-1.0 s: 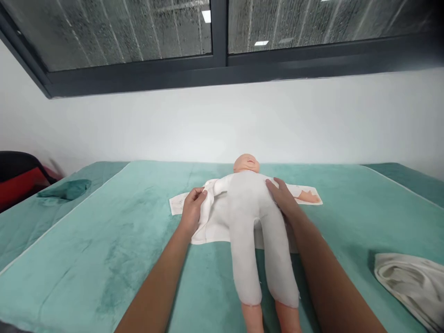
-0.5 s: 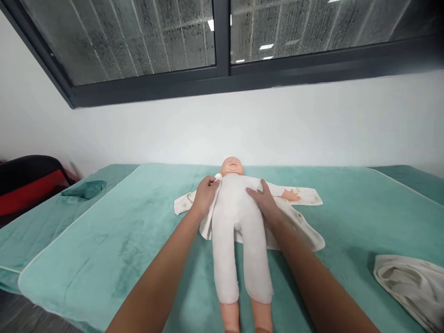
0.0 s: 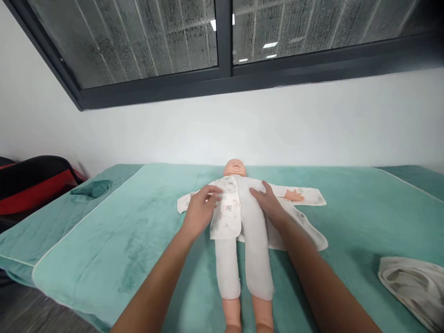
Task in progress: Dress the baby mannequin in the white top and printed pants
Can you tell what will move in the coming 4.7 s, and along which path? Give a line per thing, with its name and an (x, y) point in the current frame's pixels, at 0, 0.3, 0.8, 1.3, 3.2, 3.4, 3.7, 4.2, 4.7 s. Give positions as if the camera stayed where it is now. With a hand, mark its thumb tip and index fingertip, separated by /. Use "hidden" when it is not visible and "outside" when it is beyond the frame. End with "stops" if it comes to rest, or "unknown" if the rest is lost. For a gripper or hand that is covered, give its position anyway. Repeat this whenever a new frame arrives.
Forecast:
baby mannequin: (242, 220) (244, 221) (245, 222) (234, 220) (234, 219) (234, 220) (232, 221) (229, 221) (234, 226)
white baby top: (232, 207) (233, 206) (234, 206) (226, 204) (265, 214) (268, 213) (269, 211) (266, 207) (244, 205)
left hand: (219, 195)/(223, 196) (221, 224)/(219, 233) (186, 210)/(186, 199) (171, 208)/(174, 196) (271, 186)/(278, 181) (264, 185)/(272, 183) (263, 186)/(269, 184) (268, 196)/(267, 184) (246, 196)/(241, 187)
right hand: (253, 188)/(263, 181) (258, 188)/(264, 185) (255, 188)/(264, 183) (250, 192)/(261, 182) (280, 188)/(275, 189) (289, 182)/(281, 182) (303, 180)/(288, 182) (286, 177)/(281, 174) (257, 195)/(246, 185)

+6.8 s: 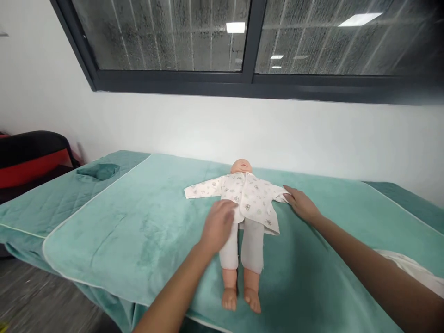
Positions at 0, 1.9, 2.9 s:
left hand: (229, 212)/(237, 207) (184, 178)/(178, 175) (187, 185)/(188, 184)
right hand: (286, 194)/(284, 188) (307, 196)/(311, 185) (253, 209)/(252, 196)

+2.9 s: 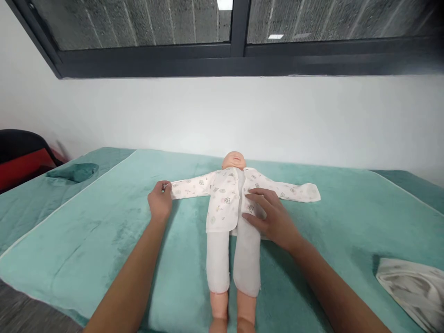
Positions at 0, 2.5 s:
left hand: (170, 186)/(171, 185) (182, 191)/(182, 186)
right hand: (245, 215)/(245, 199) (245, 225)/(252, 200)

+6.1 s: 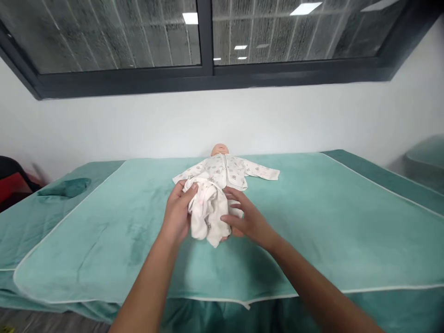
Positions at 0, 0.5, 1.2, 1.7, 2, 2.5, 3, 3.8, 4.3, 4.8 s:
printed baby pants: (207, 210) (215, 210) (213, 223) (152, 299) (205, 271) (244, 289) (245, 283) (213, 284) (222, 276) (228, 286)
right hand: (225, 219)/(226, 192) (255, 220)/(247, 198) (279, 200)/(261, 187) unknown

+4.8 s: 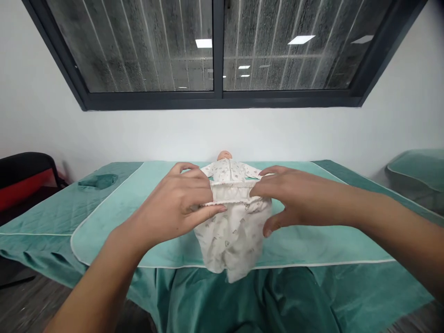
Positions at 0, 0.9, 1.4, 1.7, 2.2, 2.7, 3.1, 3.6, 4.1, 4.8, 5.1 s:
printed baby pants: (232, 229) (248, 254) (244, 261) (229, 266) (239, 253) (245, 255) (231, 227) (234, 217) (235, 200) (235, 196) (230, 194)
left hand: (223, 210)/(207, 215) (251, 224)/(242, 217) (257, 268)/(258, 254) (239, 227)/(243, 221) (231, 240)/(239, 226) (237, 252)/(242, 242) (232, 206)/(231, 208) (246, 202)/(247, 199) (237, 183)/(237, 182) (233, 180)/(236, 178) (229, 180)/(232, 178)
right hand: (261, 230)/(265, 214) (257, 148)/(263, 175) (247, 170)/(252, 190) (244, 242)/(239, 241) (241, 215)/(229, 218) (248, 214)/(235, 216) (244, 212)/(243, 215) (249, 200)/(249, 201) (246, 187)/(246, 189) (247, 186)/(248, 187) (242, 185)/(239, 181)

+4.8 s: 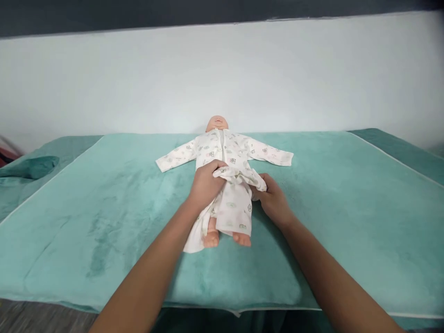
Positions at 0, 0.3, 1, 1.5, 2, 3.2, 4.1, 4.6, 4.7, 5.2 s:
baby mannequin: (223, 171) (223, 171) (223, 171) (223, 171) (223, 171) (223, 171) (223, 171) (223, 171) (223, 171) (214, 182)
printed baby pants: (225, 205) (216, 208) (206, 203) (207, 206) (209, 206) (219, 212) (218, 236) (217, 243) (217, 245) (219, 237)
left hand: (224, 176)/(229, 172) (214, 181)/(221, 174) (205, 171)/(207, 170) (204, 165)/(210, 168) (209, 179)/(217, 173) (207, 191)/(214, 186) (195, 230)/(202, 217) (196, 249)/(197, 237) (197, 248)/(199, 236) (190, 222)/(197, 213)
right hand: (249, 187)/(250, 185) (240, 189)/(234, 179) (215, 180)/(213, 178) (216, 173)/(213, 177) (226, 164)/(220, 172) (217, 175)/(207, 177) (208, 217)/(209, 216) (214, 215)/(226, 219) (215, 216)/(226, 219) (213, 216)/(213, 215)

